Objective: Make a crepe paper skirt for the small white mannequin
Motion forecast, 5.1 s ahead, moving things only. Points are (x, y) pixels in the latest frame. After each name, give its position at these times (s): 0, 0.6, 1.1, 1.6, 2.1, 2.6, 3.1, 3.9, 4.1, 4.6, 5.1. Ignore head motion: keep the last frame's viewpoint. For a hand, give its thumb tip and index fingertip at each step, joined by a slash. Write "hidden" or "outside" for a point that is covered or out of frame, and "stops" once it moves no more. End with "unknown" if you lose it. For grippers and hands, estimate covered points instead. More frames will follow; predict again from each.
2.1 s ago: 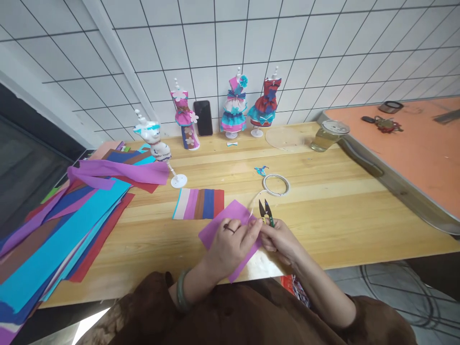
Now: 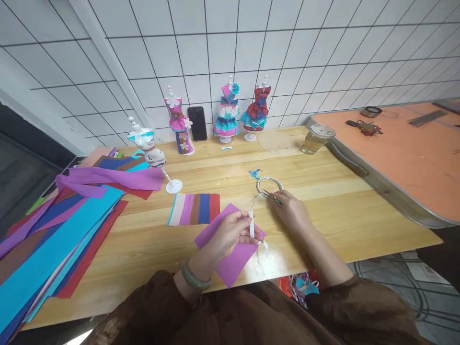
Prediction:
yellow and black thread snips: (274, 198) (272, 190) (254, 184) (262, 192) (244, 203) (258, 191) (248, 205) (252, 204) (246, 207) stops
roll of white double-sided tape: (270, 187) (273, 181) (258, 178) (254, 181) stops
left hand: (254, 219)/(253, 220) (252, 224)/(254, 217) (245, 224)/(245, 212) (238, 219)/(239, 213) (239, 222)/(241, 213) (233, 218)/(236, 215) (237, 218)/(239, 207) (238, 225)/(242, 212) (239, 226)/(243, 213) stops
right hand: (274, 201)/(269, 195) (271, 193)/(270, 193) (251, 187)/(253, 190) (251, 196)/(256, 205) (236, 210)/(235, 211) (243, 201)/(249, 205) (240, 208)/(243, 215) (245, 209)/(251, 218) (240, 210)/(248, 220) (242, 212)/(247, 220) (245, 214)/(251, 220)

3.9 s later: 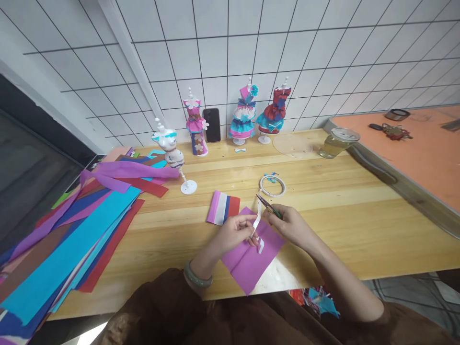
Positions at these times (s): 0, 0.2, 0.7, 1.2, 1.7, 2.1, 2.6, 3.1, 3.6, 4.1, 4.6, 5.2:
yellow and black thread snips: (272, 208) (265, 212) (265, 212) (265, 212) (275, 207) (297, 212) (269, 228) (269, 227) (297, 215) (281, 214) (274, 211) (271, 208)
left hand: (258, 229)/(260, 216) (258, 231)/(261, 217) (259, 233)/(261, 217) (259, 233)/(262, 218) (255, 229)/(259, 217) (247, 217)/(256, 214) (250, 217)/(259, 216) (262, 232)/(265, 228) (257, 227)/(256, 227) (263, 235)/(264, 234) (266, 244)/(270, 239) (266, 250)/(270, 241)
right hand: (264, 213)/(271, 223) (259, 214)/(268, 225) (261, 216)/(266, 225) (264, 219)/(270, 225) (271, 213)/(277, 221) (286, 216)/(285, 219) (254, 235)/(254, 240) (253, 233)/(258, 238) (282, 219)/(279, 220) (281, 205)/(277, 224) (270, 201)/(276, 221) (265, 200)/(272, 217)

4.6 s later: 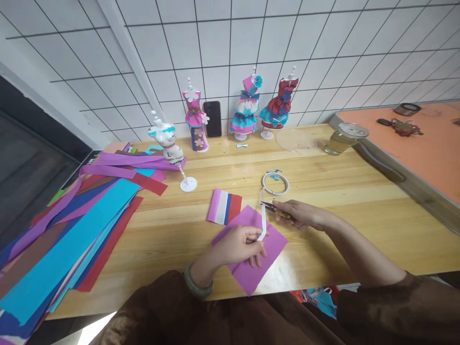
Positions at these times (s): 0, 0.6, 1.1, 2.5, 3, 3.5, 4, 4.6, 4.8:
yellow and black thread snips: (278, 211) (275, 208) (275, 207) (273, 207) (297, 205) (308, 210) (315, 216) stops
multicolored striped crepe paper panel: (224, 207) (224, 207) (224, 207) (224, 207) (224, 207) (224, 207) (224, 207) (224, 205) (212, 205)
left hand: (269, 246)/(273, 239) (269, 251)/(273, 241) (268, 253)/(270, 245) (272, 256)/(271, 252) (272, 252)/(273, 245) (269, 248)/(269, 227) (263, 250)/(263, 220) (209, 209)/(216, 202) (198, 194)/(202, 192)
right hand: (273, 200)/(279, 220) (268, 199)/(275, 216) (267, 200)/(275, 215) (268, 201)/(276, 217) (293, 203)/(295, 211) (304, 214)/(308, 208) (268, 235)/(264, 238) (270, 233)/(266, 236) (267, 237)/(263, 241)

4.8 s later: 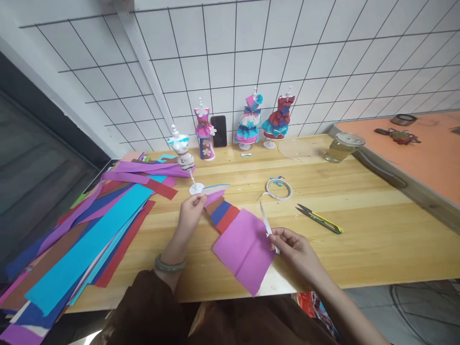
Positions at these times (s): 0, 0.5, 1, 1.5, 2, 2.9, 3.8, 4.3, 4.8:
purple crepe paper square: (247, 250) (247, 250) (246, 258) (175, 232) stops
left hand: (207, 197)/(210, 195) (211, 189)/(207, 182) (233, 246)/(241, 234) (203, 226)/(208, 220) (246, 238)/(249, 241) (225, 234)/(227, 236) (209, 226)/(208, 229) stops
right hand: (271, 235)/(269, 240) (272, 245)/(269, 249) (275, 236)/(273, 238) (257, 246)/(254, 245) (242, 261)/(231, 255) (260, 218)/(257, 216) (246, 223)/(248, 226) stops

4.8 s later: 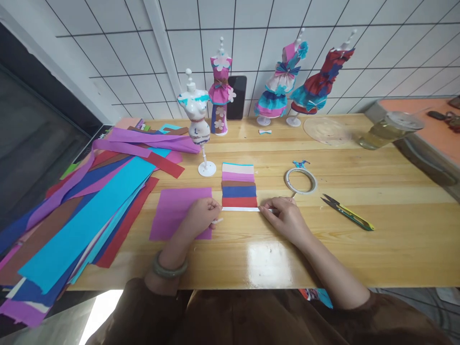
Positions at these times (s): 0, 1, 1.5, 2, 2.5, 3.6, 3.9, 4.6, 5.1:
left hand: (220, 208)/(220, 212) (220, 208)/(219, 212) (220, 208)/(217, 212) (220, 207)/(218, 211) (219, 208)/(218, 210) (219, 214)/(220, 215) (227, 228)/(228, 234) (222, 209)/(222, 209) (219, 207)/(221, 210)
right hand: (262, 208)/(265, 213) (262, 206)/(265, 212) (261, 206)/(264, 211) (262, 206)/(266, 209) (264, 204)/(264, 198) (231, 224)/(225, 221) (230, 214)/(233, 222) (232, 209)/(232, 213) (232, 210)/(232, 212)

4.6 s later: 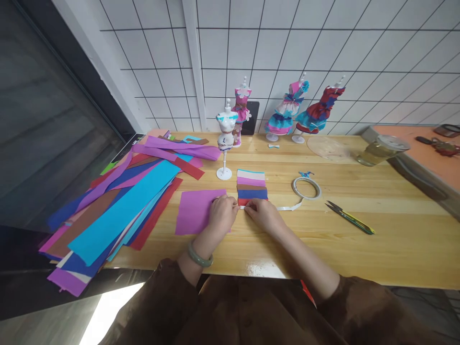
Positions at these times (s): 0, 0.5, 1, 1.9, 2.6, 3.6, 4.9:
purple crepe paper square: (202, 212) (202, 212) (202, 212) (202, 212) (202, 210) (246, 248) (249, 242)
left hand: (238, 207)/(238, 207) (235, 205)/(237, 208) (234, 206)/(236, 208) (234, 205)/(236, 207) (195, 198)/(196, 193) (237, 233)/(240, 225) (256, 226)/(255, 232)
right hand: (247, 207)/(247, 211) (247, 208)/(246, 211) (263, 208)/(261, 212) (323, 217)/(321, 219) (336, 220)/(336, 216) (275, 231)/(275, 214) (264, 237)/(266, 243)

